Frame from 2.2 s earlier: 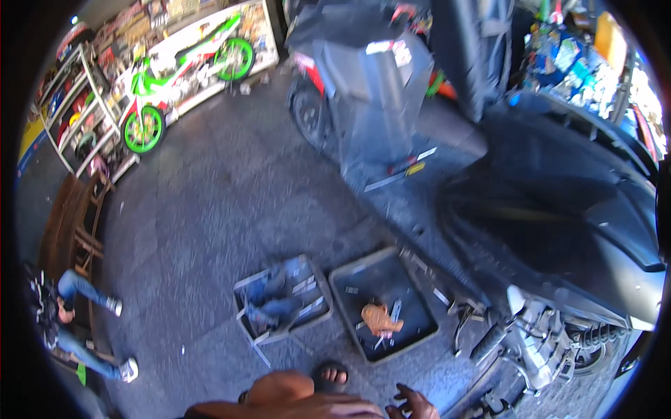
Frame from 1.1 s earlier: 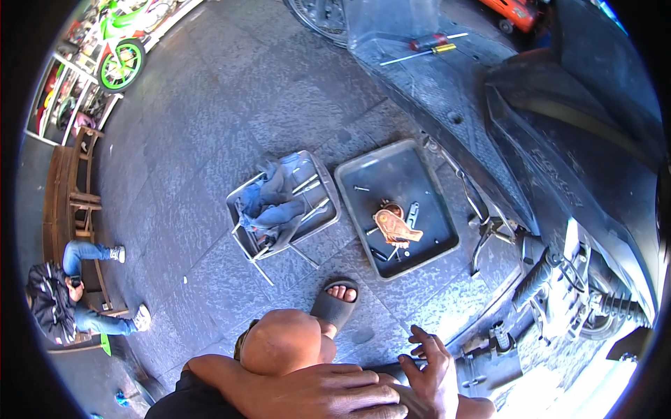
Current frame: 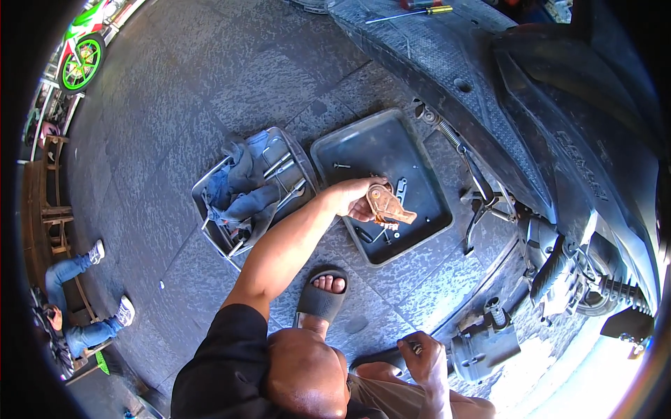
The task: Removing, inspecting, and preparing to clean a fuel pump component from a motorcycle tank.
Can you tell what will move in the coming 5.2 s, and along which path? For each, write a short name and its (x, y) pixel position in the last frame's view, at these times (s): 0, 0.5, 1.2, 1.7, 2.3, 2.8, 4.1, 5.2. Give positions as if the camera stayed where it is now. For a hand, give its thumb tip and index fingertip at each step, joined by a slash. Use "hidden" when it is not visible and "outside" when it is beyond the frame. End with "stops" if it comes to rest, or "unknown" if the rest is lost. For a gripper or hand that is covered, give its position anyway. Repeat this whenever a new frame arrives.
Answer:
orange fuel pump assembly with float arm: (380, 192) (386, 197) (412, 201) (436, 215) (442, 222) (456, 215) (471, 209) (469, 205)
flat brown fuel strainer: (389, 207) (403, 229) (425, 229) hidden hidden hidden hidden hidden
left hand: (385, 178)/(385, 200) (382, 202)/(393, 196) (426, 222)/(419, 183) (419, 230)/(420, 204) (410, 257)/(424, 215) (414, 257)/(409, 229) (432, 226)/(433, 228) (424, 220)/(426, 225)
right hand: (402, 343)/(407, 342) (410, 342)/(412, 337) (443, 291)/(472, 241) (433, 255)/(450, 203) (438, 266)/(440, 214) (449, 254)/(459, 193) (443, 254)/(480, 187) (456, 245)/(456, 188)

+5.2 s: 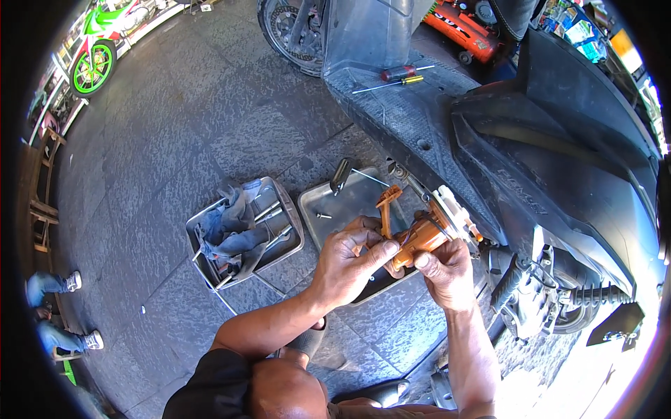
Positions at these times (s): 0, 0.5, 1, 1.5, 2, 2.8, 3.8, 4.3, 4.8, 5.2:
orange fuel pump assembly with float arm: (427, 234) (425, 233) (424, 230) (442, 223) (451, 218) (389, 241) (365, 241) (358, 242) (358, 241) (339, 219)
flat brown fuel strainer: hidden (382, 241) (368, 219) (353, 235) (360, 228) hidden hidden hidden hidden (348, 268)
left hand: (391, 246)/(394, 253) (364, 219)/(400, 245) (380, 245)/(381, 239) (388, 263)/(372, 235) (379, 261)/(370, 243) (356, 203)/(407, 225) (340, 212)/(374, 219) (329, 215)/(361, 222) (324, 217)/(358, 219) (303, 199)/(330, 195)
right hand: (418, 264)/(417, 224) (418, 255)/(420, 224) (407, 251)/(424, 217) (425, 239)/(442, 213) (469, 229)/(445, 218) (419, 247)/(386, 242) (380, 272)/(395, 263) (378, 270)/(389, 266) (383, 267)/(393, 269) (450, 167)/(454, 169)

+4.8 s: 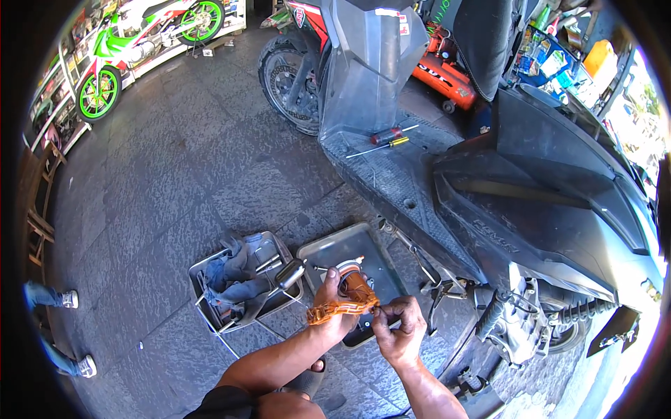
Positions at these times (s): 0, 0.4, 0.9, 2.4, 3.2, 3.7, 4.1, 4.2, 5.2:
orange fuel pump assembly with float arm: (354, 289) (337, 271) (339, 277) (366, 290) (351, 304) (367, 295) (375, 292) (375, 292) (364, 291)
left hand: (324, 270)/(354, 271) (306, 254)/(329, 250) (310, 256)/(334, 253) (344, 272)/(371, 271) (322, 283)/(370, 278) (327, 280)/(368, 275) (333, 283)/(367, 275) (333, 285)/(364, 274) (352, 314)/(365, 271)
right hand: (377, 311)/(386, 312) (432, 221)/(436, 223) (442, 226)/(445, 218) (402, 293)/(404, 282) (362, 328)/(375, 313) (368, 324)/(380, 309) (369, 326)/(374, 315) (367, 326)/(371, 313) (365, 331)/(363, 323)

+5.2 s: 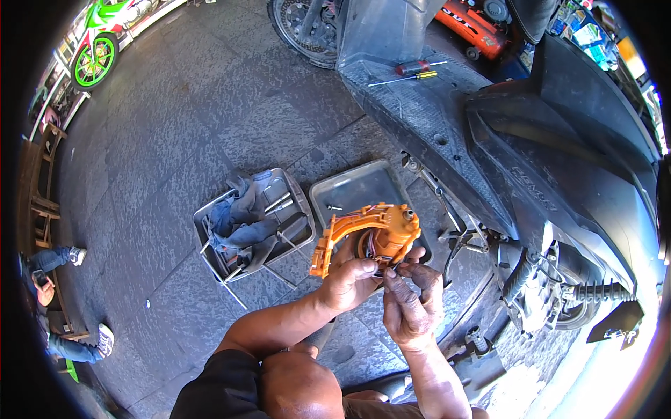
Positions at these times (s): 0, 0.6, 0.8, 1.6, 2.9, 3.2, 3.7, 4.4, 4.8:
orange fuel pump assembly with float arm: (389, 236) (391, 252) (388, 256) (397, 276) (384, 301) (378, 293) (378, 293) (370, 264) (373, 256)
left hand: (375, 262)/(390, 212) (379, 271)/(384, 213) (392, 274)/(376, 209) (390, 293)/(389, 221) (389, 254)/(398, 261) (379, 244)/(392, 249) (378, 248)/(399, 250) (364, 231)/(382, 234) (356, 229)/(378, 230)
right hand: (386, 283)/(386, 274) (390, 274)/(404, 248) (399, 275)/(417, 248) (426, 263)/(431, 248) (406, 260)/(409, 272) (402, 275)/(400, 268) (403, 269)/(399, 265) (394, 276)/(397, 267) (394, 264)/(393, 265)

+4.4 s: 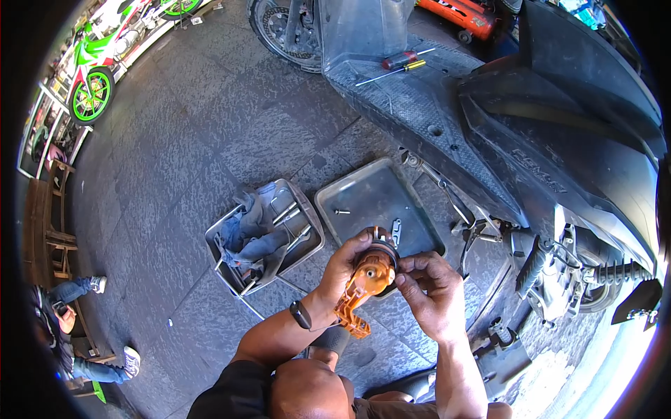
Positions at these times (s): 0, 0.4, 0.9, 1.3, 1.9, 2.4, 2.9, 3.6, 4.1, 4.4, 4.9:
orange fuel pump assembly with float arm: (374, 268) (377, 259) (381, 244) (385, 252) (386, 247) (398, 243) (375, 250) (375, 285) (372, 287) (378, 274) (411, 250)
left hand: (365, 234)/(384, 236) (358, 233)/(381, 232) (354, 234)/(380, 227) (362, 239)/(390, 234) (358, 242)/(390, 230) (377, 263)/(389, 221) (361, 250)/(375, 209) (362, 261)/(386, 230) (361, 258)/(387, 231) (370, 246)/(392, 231) (404, 280)/(388, 212)
right hand: (399, 278)/(402, 269) (399, 266)/(398, 266) (391, 273)/(395, 264) (396, 288)/(394, 272) (398, 276)/(400, 267) (403, 273)/(406, 263) (397, 273)/(403, 264) (393, 277)/(400, 259) (393, 279)/(400, 258) (393, 280)/(402, 242) (413, 262)/(423, 228)

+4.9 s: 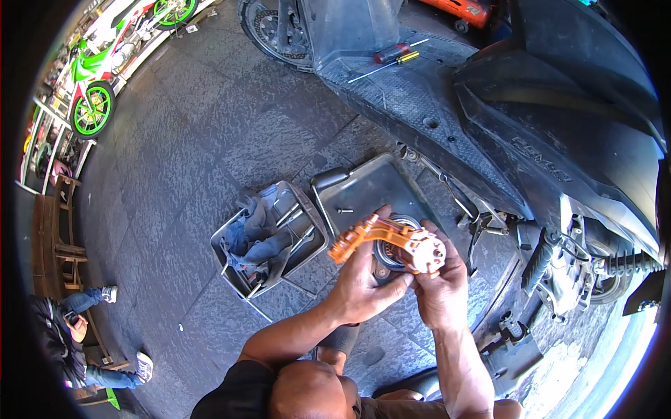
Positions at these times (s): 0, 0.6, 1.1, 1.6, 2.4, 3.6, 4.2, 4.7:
orange fuel pump assembly with float arm: (411, 248) (394, 255) (391, 248) (406, 249) (404, 279) (390, 300) (378, 284) (371, 267)
left hand: (404, 279)/(384, 210) (391, 281)/(384, 212) (383, 274)/(384, 211) (384, 272)/(382, 214) (369, 263)/(386, 234) (390, 270)/(397, 264) (379, 251)/(384, 261) (363, 236)/(377, 244)
right hand: (413, 261)/(423, 224) (399, 269)/(417, 237) (401, 269)/(420, 237) (405, 270)/(421, 237) (419, 267)/(420, 261) (403, 265)/(410, 276) (414, 261)/(409, 273) (393, 278)/(396, 264)

